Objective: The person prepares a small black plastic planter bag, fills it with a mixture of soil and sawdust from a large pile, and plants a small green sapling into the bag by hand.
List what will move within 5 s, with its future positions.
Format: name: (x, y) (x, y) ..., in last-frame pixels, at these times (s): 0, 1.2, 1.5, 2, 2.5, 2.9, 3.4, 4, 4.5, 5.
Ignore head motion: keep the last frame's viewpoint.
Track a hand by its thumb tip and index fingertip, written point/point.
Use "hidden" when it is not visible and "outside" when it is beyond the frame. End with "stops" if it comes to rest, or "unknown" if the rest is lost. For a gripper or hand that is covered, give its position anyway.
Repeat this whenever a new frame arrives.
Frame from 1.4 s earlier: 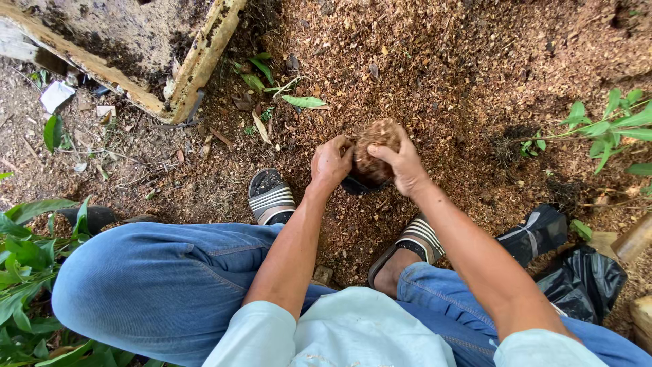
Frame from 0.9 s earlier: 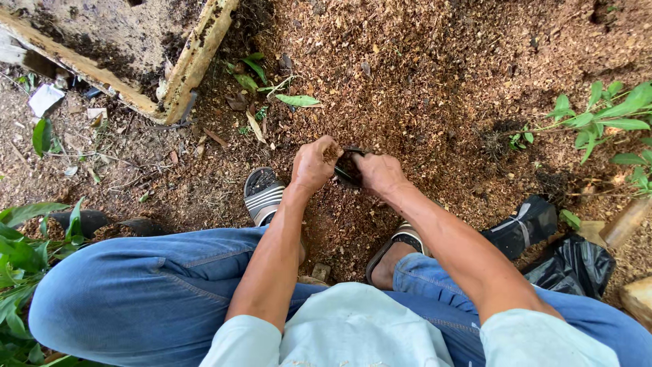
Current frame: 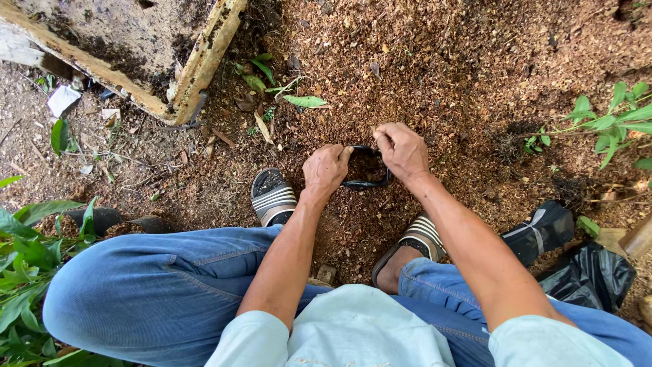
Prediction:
left hand: (351, 149)/(340, 160) (355, 165)/(351, 163) (341, 160)/(337, 151) (332, 166)/(334, 162) (343, 148)/(333, 164) (342, 152)/(334, 163) (344, 149)/(336, 162) (340, 160)/(336, 147) (350, 152)/(342, 154) (334, 157)/(339, 149)
right hand: (379, 135)/(378, 133) (372, 147)/(374, 123) (365, 156)/(358, 140) (381, 163)/(372, 150) (389, 140)/(387, 140) (381, 160)/(380, 148) (395, 183)/(393, 184) (373, 159)/(372, 149) (370, 151)/(367, 145) (388, 146)/(378, 132)

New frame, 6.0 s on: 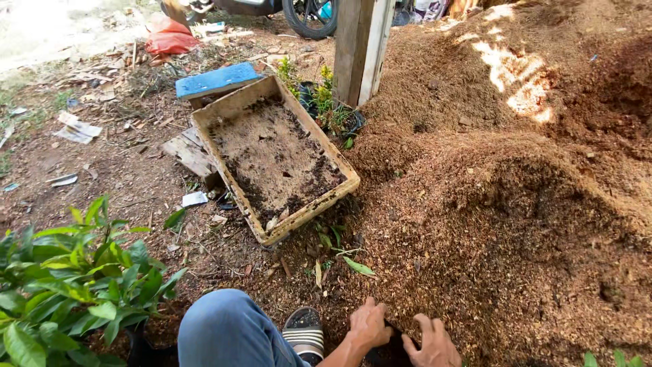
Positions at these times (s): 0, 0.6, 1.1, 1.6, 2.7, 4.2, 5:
small black plastic planter bag: (390, 349) (391, 336) (390, 328) (379, 339) (382, 338) (381, 337) (382, 343)
green leafy sapling: (611, 360) (611, 360) (611, 360) (611, 360) (611, 360) (473, 281) (446, 291)
left hand: (385, 331)/(382, 315) (372, 317)/(369, 319) (368, 319)/(362, 323) (362, 321)/(352, 317) (374, 320)/(370, 308) (370, 325)/(359, 322) (360, 332)/(360, 327)
right hand: (410, 341)/(419, 321) (410, 344)/(414, 312) (414, 338)/(414, 328) (409, 346)/(414, 353) (427, 324)/(419, 322) (467, 278)/(469, 280) (414, 309)/(411, 309)

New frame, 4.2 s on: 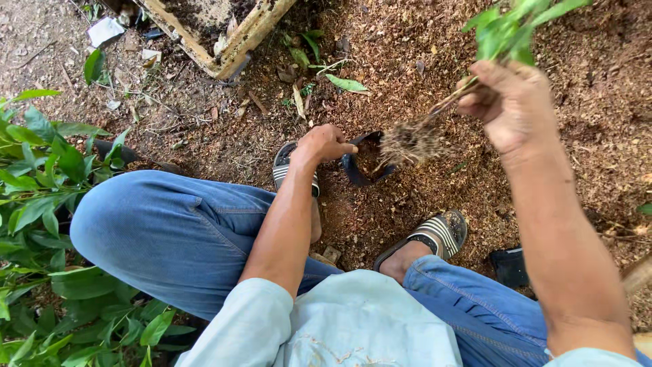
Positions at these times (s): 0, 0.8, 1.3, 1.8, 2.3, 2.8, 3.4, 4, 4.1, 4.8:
small black plastic planter bag: (368, 160) (376, 162) (379, 164) (371, 166) (369, 160) (367, 162) (374, 161) (375, 158) (381, 152) (388, 154)
green leafy sapling: (487, 66) (445, 91) (385, 88) (385, 90) (366, 84) (367, 95) (374, 104) (375, 107) (378, 105) (360, 105)
left hand: (354, 151)/(342, 150) (345, 160)/(345, 155) (382, 148)/(380, 125) (391, 142)/(386, 128) (387, 118)/(376, 107) (369, 136)/(362, 129) (337, 161)/(344, 149) (339, 169)/(350, 153) (340, 167)/(350, 150) (344, 162)/(344, 157)
right hand: (477, 64)/(480, 67) (402, 124)/(399, 124) (374, 149)/(373, 146) (379, 154)/(383, 153) (370, 185)/(372, 179) (368, 190)/(367, 186) (385, 161)/(386, 164) (379, 151)/(379, 143) (379, 145)/(380, 137) (390, 175)/(379, 166)

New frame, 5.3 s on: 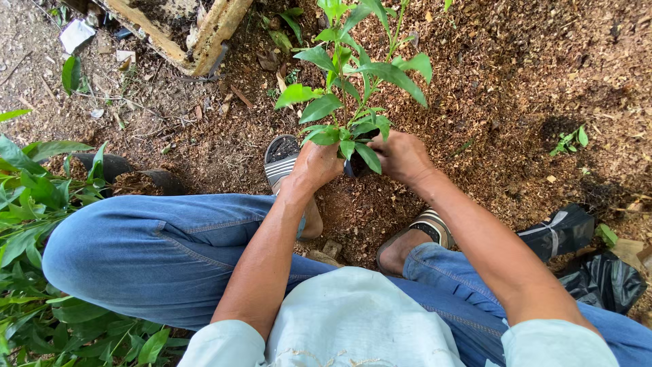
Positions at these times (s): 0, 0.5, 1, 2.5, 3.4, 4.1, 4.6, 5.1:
small black plastic planter bag: (361, 158) (366, 160) (363, 162) (363, 162) (363, 162) (363, 162) (374, 152) (367, 161)
green leafy sapling: (354, 84) (343, 82) (332, 69) (247, 25) (284, 56) (300, 35) (312, 54) (344, 77)
left hand: (343, 151)/(343, 142) (347, 147)/(343, 143) (341, 135)/(339, 127) (321, 58)/(325, 47) (326, 99)/(323, 101) (335, 80)/(327, 83) (347, 103)/(335, 105) (353, 144)/(349, 135)
right hand: (368, 154)/(371, 154) (379, 179)/(372, 178) (424, 142)/(414, 133) (436, 45)/outside (429, 128)/(420, 105) (417, 141)/(415, 127) (373, 144)/(383, 154) (379, 126)/(385, 125)

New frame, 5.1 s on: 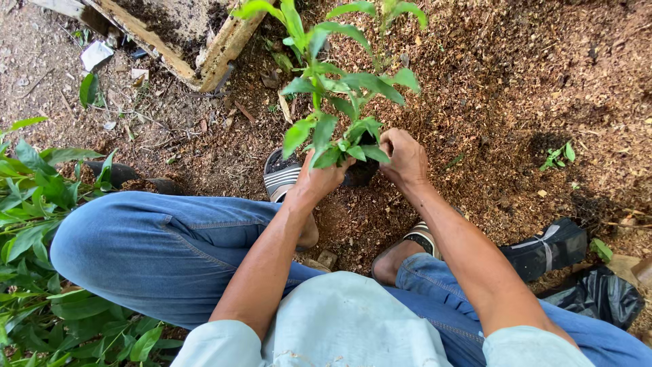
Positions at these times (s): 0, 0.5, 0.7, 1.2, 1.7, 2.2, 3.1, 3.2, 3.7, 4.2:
small black plastic planter bag: (360, 165) (367, 146) (368, 143) (357, 139) (332, 149) (360, 151) (372, 159) (369, 159) (358, 155) hidden
green leafy sapling: (344, 97) (318, 95) (318, 97) (322, 87) (321, 87) (341, 126) (321, 175) (318, 171) (322, 225) (366, 179)
left hand: (353, 158)/(349, 150) (333, 169)/(332, 163) (328, 171)/(329, 162) (344, 154)/(337, 150) (350, 151)/(341, 144) (332, 137)/(339, 129) (352, 150)/(356, 135) (346, 151)/(350, 135) (342, 151)/(348, 136) (347, 148)/(348, 142)
right hand: (378, 143)/(383, 141) (400, 127)/(371, 92) (404, 143)/(376, 117) (405, 143)/(409, 122) (374, 150)/(362, 140) (403, 125)/(406, 110) (379, 155)/(385, 117) (365, 154)/(370, 120) (385, 150)/(384, 140) (356, 174)/(368, 136)

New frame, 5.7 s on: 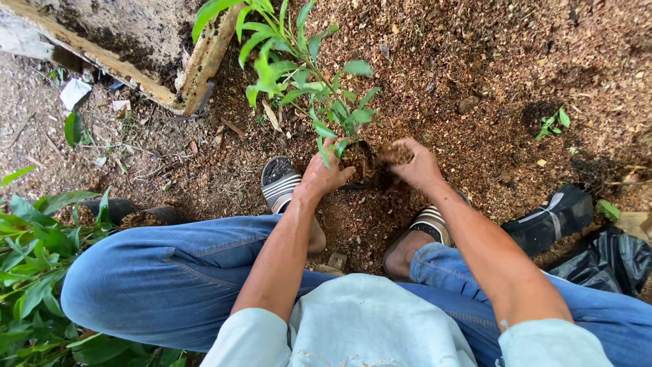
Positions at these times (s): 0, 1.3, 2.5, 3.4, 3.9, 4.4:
green leafy sapling: (321, 82) (355, 106) (404, 164) (407, 153) (318, 192) (298, 198)
left hand: (352, 170)/(345, 139) (337, 146)/(335, 145) (351, 155)/(351, 151) (365, 180)/(351, 150) (349, 166)/(340, 147) (344, 165)/(341, 145)
right hand: (389, 169)/(388, 150) (383, 165)/(380, 154) (377, 173)/(371, 153) (390, 152)/(367, 131) (401, 172)/(378, 158) (367, 163)/(376, 136)

